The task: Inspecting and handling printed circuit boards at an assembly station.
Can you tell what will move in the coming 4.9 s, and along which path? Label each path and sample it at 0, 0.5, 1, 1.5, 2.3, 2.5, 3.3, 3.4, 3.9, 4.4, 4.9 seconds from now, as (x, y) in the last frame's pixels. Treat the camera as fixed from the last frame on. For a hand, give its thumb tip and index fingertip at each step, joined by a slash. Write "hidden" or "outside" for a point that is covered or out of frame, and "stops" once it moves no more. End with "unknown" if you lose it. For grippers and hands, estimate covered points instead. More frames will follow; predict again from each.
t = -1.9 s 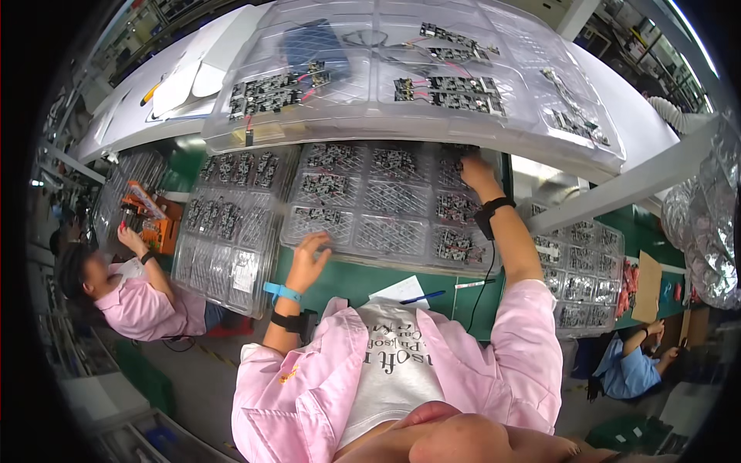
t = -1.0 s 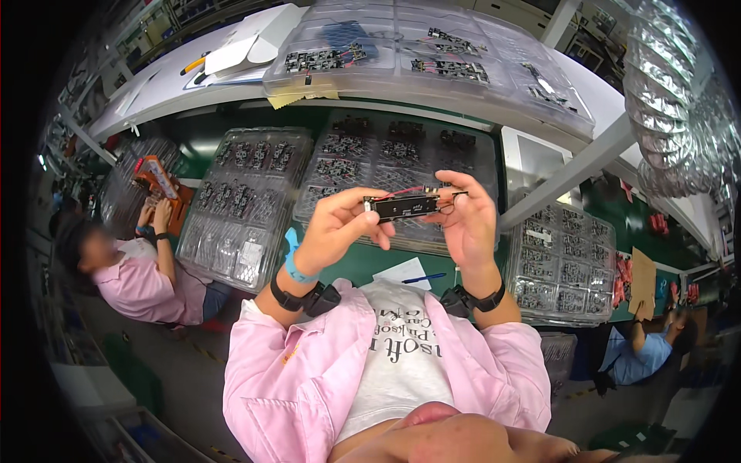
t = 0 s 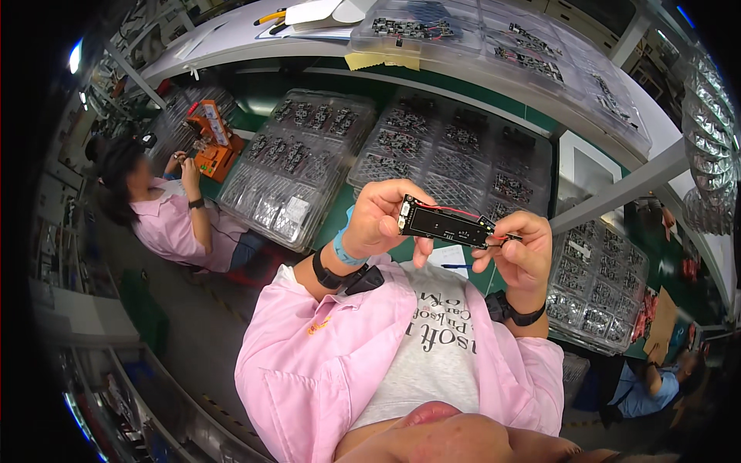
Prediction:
black circuit board with red wires: (445, 225) (458, 222) (459, 226) (455, 223) (450, 224) (450, 224) (436, 254) (435, 252) (433, 249) (508, 164) hidden
left hand: (377, 228)/(430, 207) (424, 234)/(437, 183) (419, 249)/(436, 196) (413, 240)/(432, 191) (410, 239)/(424, 188) (413, 225)/(427, 202) (430, 199)/(423, 233) (433, 201)/(426, 236) (431, 199)/(426, 229) (412, 202)/(411, 204) (401, 196)/(398, 195)
right hand: (510, 246)/(496, 228) (496, 242)/(494, 233) (497, 241)/(497, 235) (493, 241)/(494, 235) (488, 245)/(493, 235) (491, 247)/(493, 233) (483, 215)/(473, 211) (485, 206)/(476, 209) (468, 205)/(458, 204) (515, 172)/(512, 163) (517, 134)/(521, 130)

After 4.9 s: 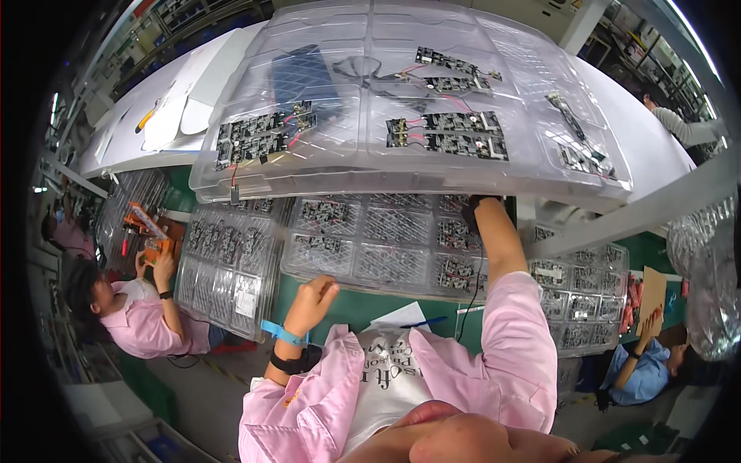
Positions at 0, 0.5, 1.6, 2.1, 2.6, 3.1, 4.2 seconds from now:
black circuit board with red wires: hidden (419, 246) (371, 392) (365, 402) (369, 393) (358, 385) (358, 393)
left hand: (335, 287)/(333, 283) (362, 288)/(357, 258) (346, 425)/(329, 402) (343, 430)/(325, 399) (350, 418)/(329, 396) (297, 406)/(340, 400) (303, 393)/(340, 399)
right hand: (461, 162)/(465, 155) (432, 257)/(420, 246) (433, 398)/(412, 398) (439, 420)/(409, 416) (420, 418)/(421, 395) (408, 392)/(394, 388) (395, 391)/(389, 375)

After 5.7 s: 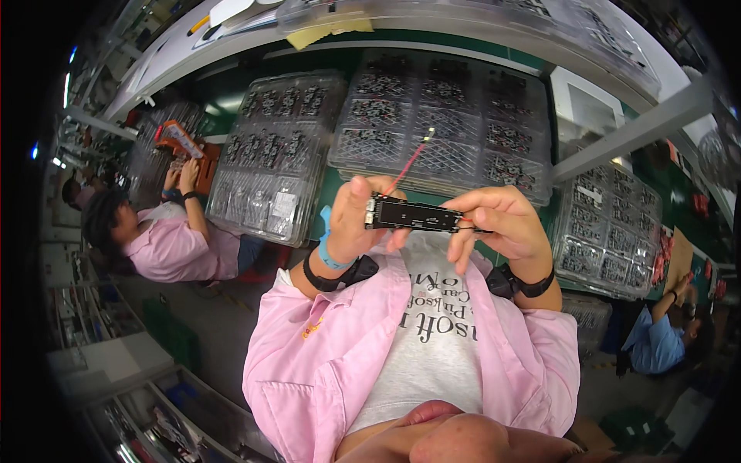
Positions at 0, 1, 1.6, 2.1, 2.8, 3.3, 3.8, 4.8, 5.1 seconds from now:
black circuit board with red wires: (415, 215) (434, 162) stops
black circuit board with red wires: hidden hidden (517, 85) (404, 169) (320, 238) (263, 249) (205, 255) stops
left hand: (344, 177)/(396, 218) (373, 164)/(378, 173) (393, 170)/(392, 178) (402, 186)/(398, 159) (313, 259)/(301, 237) (261, 272)/(242, 254) (202, 272)/(191, 255) (206, 265)/(204, 243) (207, 271)/(206, 248)
right hand: (480, 212)/(444, 209) (479, 123)/(478, 116) (513, 80)/(513, 66) (426, 158)/(420, 151) (354, 217)/(346, 216) (300, 229)/(292, 234) (224, 237)/(225, 237) (200, 218)/(199, 220) (204, 220)/(205, 221)

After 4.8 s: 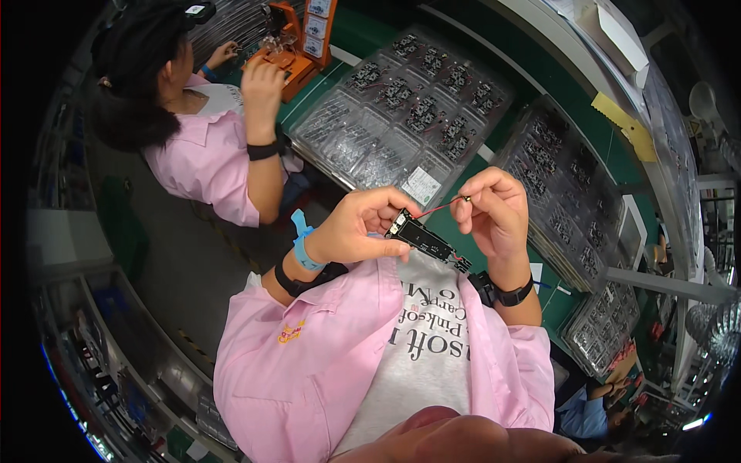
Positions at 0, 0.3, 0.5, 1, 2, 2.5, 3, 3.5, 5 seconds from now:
black circuit board with red wires: (421, 238) (417, 245) (419, 249) (477, 285) (569, 296) (576, 308) (583, 308) (589, 292) (573, 226)
left hand: (406, 251)/(416, 216) (401, 258)/(410, 223) (404, 261)/(411, 227) (461, 297)/(471, 266) (559, 308)/(568, 274) (564, 331)/(578, 292) (570, 329)/(584, 291) (576, 308)/(595, 274) (528, 235)/(532, 217)
right hand: (472, 194)/(465, 194) (459, 194)/(457, 195) (467, 200)/(462, 204) (535, 235)/(523, 242) (585, 311)/(589, 304) (587, 315)/(599, 310) (595, 316)/(606, 308) (599, 303)/(613, 293) (580, 238)/(583, 228)

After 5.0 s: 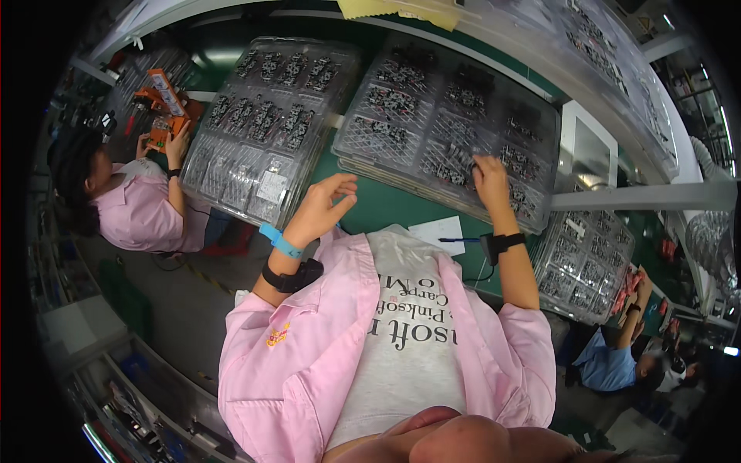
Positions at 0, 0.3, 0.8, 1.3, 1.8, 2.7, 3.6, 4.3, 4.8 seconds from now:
black circuit board with red wires: (381, 131) (381, 131) (400, 135) (389, 222) (403, 254) (394, 261) (410, 267) (398, 236) (413, 246)
left hand: (353, 199)/(356, 176) (373, 151)/(376, 137) (401, 149)/(403, 134) (368, 240)/(357, 183) (379, 277)/(355, 225) (371, 279)/(348, 233) (382, 263)/(397, 226) (380, 235)/(379, 196) (387, 270)/(398, 216)
right hand: (479, 171)/(477, 159) (470, 171)/(471, 154) (465, 185)/(466, 167) (439, 220)/(428, 186) (464, 266)/(445, 234) (467, 266)/(447, 237) (463, 212)/(455, 207) (437, 244)/(420, 236) (449, 241)/(444, 233)

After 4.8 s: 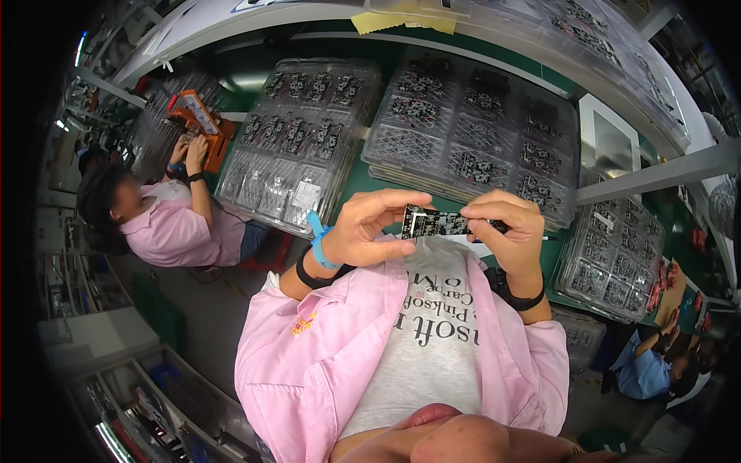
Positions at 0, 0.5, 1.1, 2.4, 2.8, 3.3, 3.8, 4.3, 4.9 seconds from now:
black circuit board with red wires: (438, 222) (439, 229) (436, 233) (429, 227) (430, 225) (441, 205) (482, 141) stops
left hand: (414, 248)/(422, 196) (411, 249)/(420, 203) (408, 257)/(416, 209) (397, 246)/(397, 197) (398, 240)/(399, 194) (417, 217)/(426, 181) (402, 196)/(408, 181) (405, 118)/(405, 104) (412, 129)/(407, 116)
right hand: (473, 219)/(466, 211) (488, 235)/(471, 216) (488, 240)/(469, 221) (506, 234)/(476, 214) (499, 239)/(474, 216) (474, 204)/(465, 192) (498, 144)/(496, 136) (505, 174)/(504, 165) (483, 191)/(480, 185)

